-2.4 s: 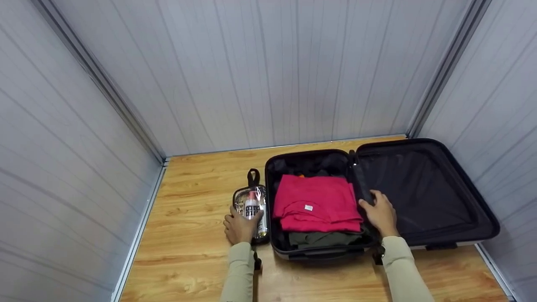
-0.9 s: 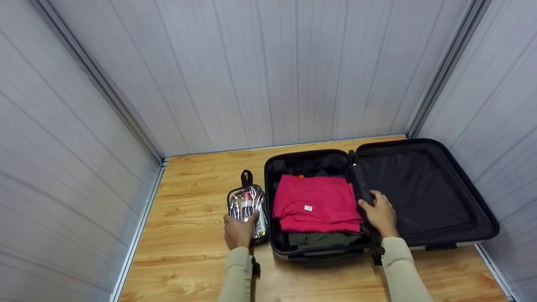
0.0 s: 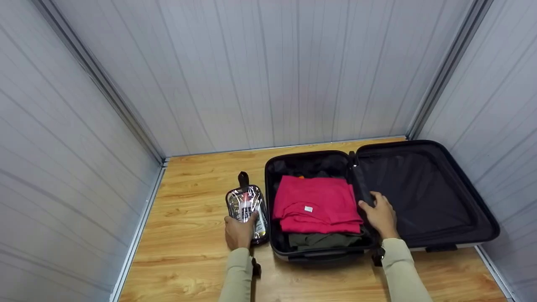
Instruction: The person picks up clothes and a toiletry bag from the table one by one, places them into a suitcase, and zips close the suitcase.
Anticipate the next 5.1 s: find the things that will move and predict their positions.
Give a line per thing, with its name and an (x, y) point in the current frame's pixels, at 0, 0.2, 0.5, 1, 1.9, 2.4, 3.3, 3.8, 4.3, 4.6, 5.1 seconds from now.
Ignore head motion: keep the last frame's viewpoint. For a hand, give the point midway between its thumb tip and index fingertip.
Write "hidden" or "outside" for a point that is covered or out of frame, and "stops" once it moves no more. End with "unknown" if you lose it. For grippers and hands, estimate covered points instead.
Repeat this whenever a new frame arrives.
clear toiletry bag with black trim: (248, 215) (248, 215) (248, 214) (247, 214) (246, 214) (246, 214) (245, 214) (245, 211) (244, 207) stops
left hand: (242, 214) (241, 214) (242, 213) (242, 213) (240, 209) (238, 207) (235, 205) (237, 203) (241, 204) stops

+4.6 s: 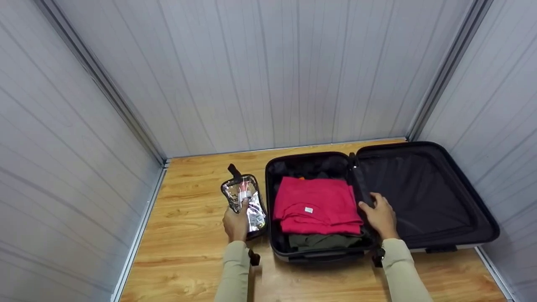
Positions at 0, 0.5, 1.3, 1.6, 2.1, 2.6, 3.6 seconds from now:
clear toiletry bag with black trim: (245, 206) (245, 204) (244, 201) (243, 199) (243, 198) (243, 197) (249, 193)
left hand: (242, 203) (242, 202) (242, 200) (241, 199) (240, 198) (240, 196) (247, 192)

